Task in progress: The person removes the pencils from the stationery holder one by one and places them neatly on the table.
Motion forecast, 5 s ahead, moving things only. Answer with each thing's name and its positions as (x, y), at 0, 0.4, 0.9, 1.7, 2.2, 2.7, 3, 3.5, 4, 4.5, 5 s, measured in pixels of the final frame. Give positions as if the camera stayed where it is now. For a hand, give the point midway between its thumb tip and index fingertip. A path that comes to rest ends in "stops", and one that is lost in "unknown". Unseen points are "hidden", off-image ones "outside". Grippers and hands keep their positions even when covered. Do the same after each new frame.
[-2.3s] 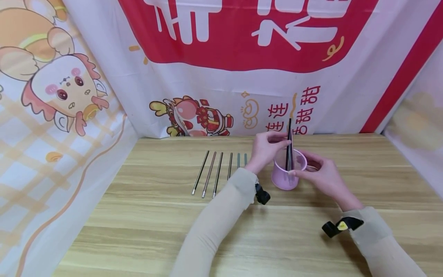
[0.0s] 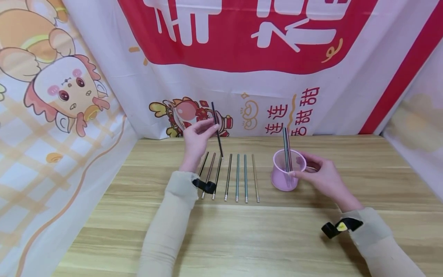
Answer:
black pencil: (217, 130) (201, 138) (190, 150) (188, 168) stops
left hand: (213, 122) (198, 129) (189, 138) (190, 158) (191, 161) (191, 161) (191, 161) (190, 160) (205, 148) (241, 146) (270, 148)

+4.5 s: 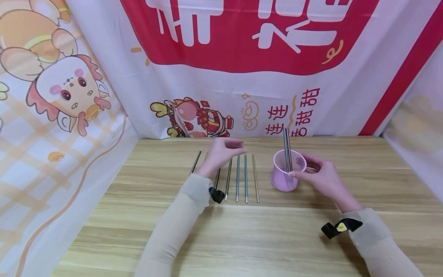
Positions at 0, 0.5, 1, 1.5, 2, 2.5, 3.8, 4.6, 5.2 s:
light blue pencil: (286, 151) (286, 151) (286, 151) (286, 150) (285, 151) (284, 149) (243, 124) (184, 139) (178, 156)
left hand: (241, 146) (270, 149) (280, 147) (283, 146) (282, 144) (281, 141) (237, 114) (180, 129) (177, 142)

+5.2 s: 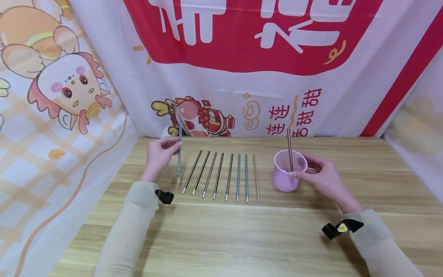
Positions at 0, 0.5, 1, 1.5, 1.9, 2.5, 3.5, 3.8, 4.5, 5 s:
light blue pencil: (179, 155) (181, 166) (181, 169) stops
left hand: (178, 141) (181, 153) (183, 157) (184, 160) (185, 160) (185, 156) (236, 138) (253, 140) (277, 147) (285, 148)

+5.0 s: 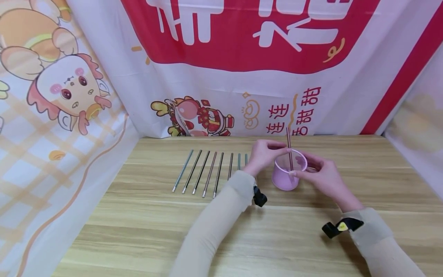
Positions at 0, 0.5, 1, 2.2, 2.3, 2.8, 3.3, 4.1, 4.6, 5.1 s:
dark red pencil: (290, 152) (290, 151) (289, 150) (278, 132) (274, 130) (251, 124) (229, 130) (189, 143) (174, 151) (171, 159)
left hand: (284, 147) (287, 146) (286, 146) (273, 125) (268, 122) (245, 117) (223, 122) (185, 136) (172, 139) (173, 149)

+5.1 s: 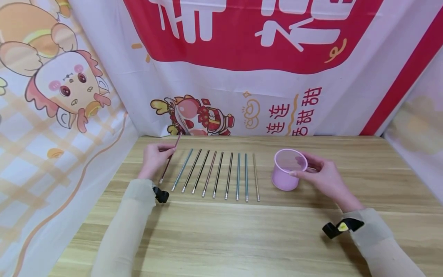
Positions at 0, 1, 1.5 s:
dark red pencil: (170, 158) (174, 166) (174, 167)
left hand: (173, 147) (176, 157) (176, 158)

